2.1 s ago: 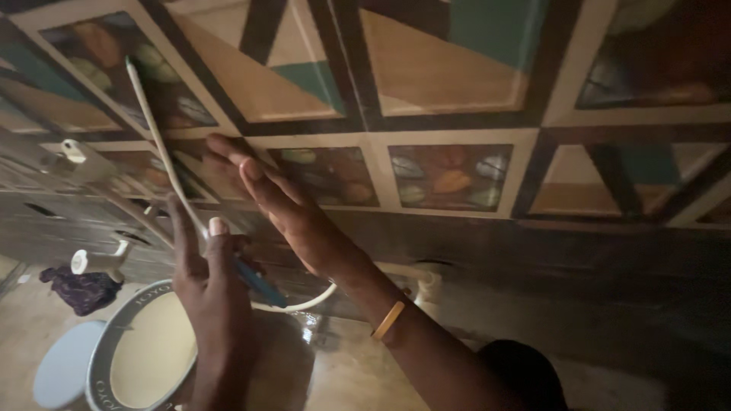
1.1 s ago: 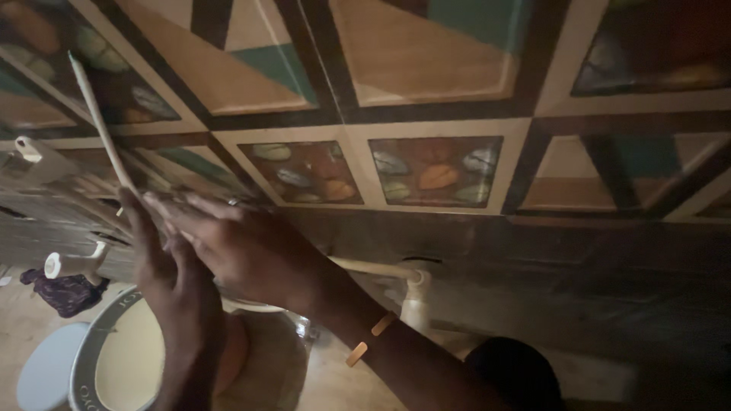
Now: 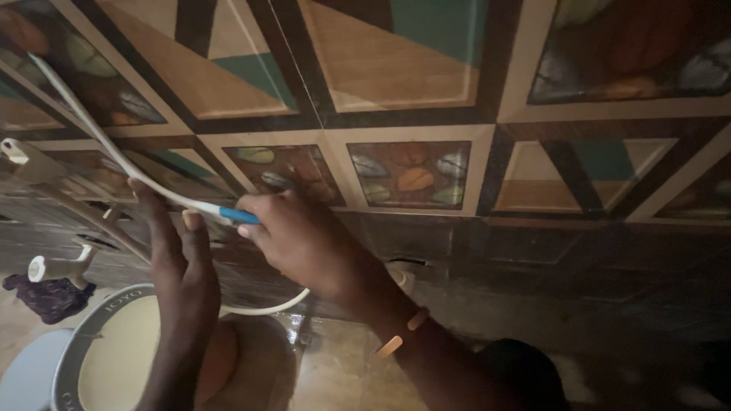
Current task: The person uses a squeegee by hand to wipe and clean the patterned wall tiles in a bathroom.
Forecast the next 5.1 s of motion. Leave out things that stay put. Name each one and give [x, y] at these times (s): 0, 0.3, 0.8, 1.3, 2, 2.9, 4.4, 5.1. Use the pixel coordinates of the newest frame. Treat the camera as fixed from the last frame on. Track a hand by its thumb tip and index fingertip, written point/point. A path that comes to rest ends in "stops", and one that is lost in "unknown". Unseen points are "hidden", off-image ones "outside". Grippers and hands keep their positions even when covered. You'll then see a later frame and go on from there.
white and blue squeegee: [143, 179] [121, 178] [108, 174] [145, 175] [140, 170] [147, 160] [146, 157] [165, 177]
left hand: [191, 216]/[136, 180] [166, 205]/[105, 170] [148, 196]/[93, 167] [204, 212]/[136, 173] [216, 212]/[114, 161] [216, 232]/[102, 160] [195, 229]/[96, 154] [212, 244]/[123, 177]
right hand: [241, 228]/[240, 223] [213, 222]/[198, 201] [220, 223]/[198, 196] [258, 227]/[228, 198] [278, 249]/[260, 227] [255, 276]/[220, 234] [218, 282]/[201, 251] [272, 296]/[266, 293]

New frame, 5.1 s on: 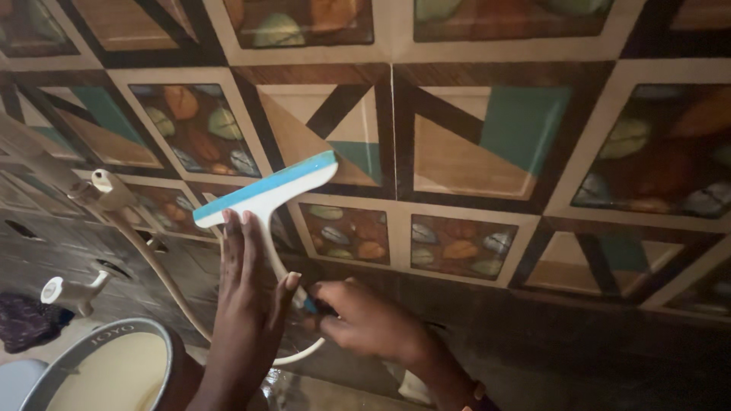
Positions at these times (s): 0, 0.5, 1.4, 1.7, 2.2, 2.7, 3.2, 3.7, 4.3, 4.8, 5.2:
white and blue squeegee: [265, 217] [209, 191] [253, 210] [269, 212] [228, 192] [230, 195] [276, 192] [249, 192] [213, 195] [254, 204] [246, 172]
left hand: [293, 274]/[246, 214] [239, 248]/[193, 195] [291, 265]/[242, 210] [313, 262]/[257, 212] [270, 236]/[216, 196] [263, 240]/[220, 204] [301, 231]/[257, 192] [275, 214]/[220, 180] [259, 221]/[196, 188] [311, 252]/[241, 196] [294, 234]/[229, 160]
right hand: [320, 326]/[314, 323] [278, 303]/[267, 288] [331, 294]/[325, 273] [345, 294]/[338, 277] [308, 246]/[306, 232] [315, 253]/[304, 226] [380, 225]/[372, 209] [337, 236]/[320, 216] [303, 262]/[294, 239] [343, 299]/[337, 291] [299, 285]/[282, 262]

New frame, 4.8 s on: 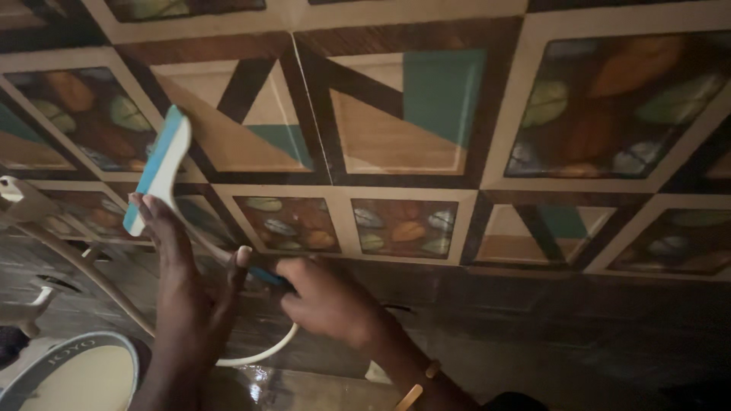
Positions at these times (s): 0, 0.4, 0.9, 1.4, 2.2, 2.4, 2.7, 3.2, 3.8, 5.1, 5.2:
white and blue squeegee: [169, 203] [147, 168] [146, 174] [141, 194] [168, 178] [174, 184] [189, 194] [170, 167] [212, 220] [190, 190] [192, 198]
left hand: [242, 252]/[146, 196] [216, 233]/[116, 155] [211, 256]/[123, 177] [202, 263]/[200, 244] [203, 269]/[245, 274] [208, 277]/[249, 281] [215, 290]/[253, 298] [195, 269]/[232, 271] [222, 303]/[258, 325] [208, 282]/[251, 306] [210, 291]/[253, 307]
right hand: [286, 298]/[280, 291] [228, 290]/[209, 266] [230, 280]/[221, 254] [252, 298]/[236, 267] [215, 269]/[217, 239] [222, 266]/[202, 229] [223, 271]/[184, 238] [188, 272]/[166, 221] [226, 286]/[195, 259] [221, 285]/[198, 253] [217, 285]/[188, 254]

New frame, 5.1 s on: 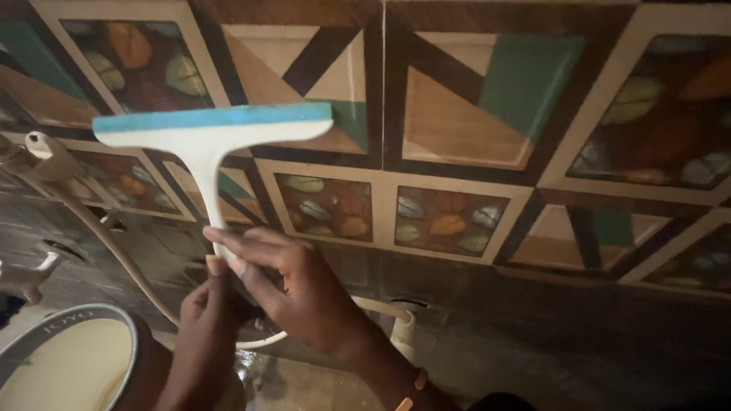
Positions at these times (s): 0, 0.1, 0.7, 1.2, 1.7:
white and blue squeegee: [206, 166] [207, 174] [211, 173] [187, 151] [202, 194]
left hand: [216, 265]/[257, 293] [216, 275]/[258, 294] [237, 290]/[256, 283] [216, 270]/[251, 272] [223, 293]/[253, 300]
right hand: [237, 269]/[213, 233] [234, 269]/[205, 233] [233, 266]/[206, 234] [202, 252]/[185, 205] [218, 251]/[202, 208]

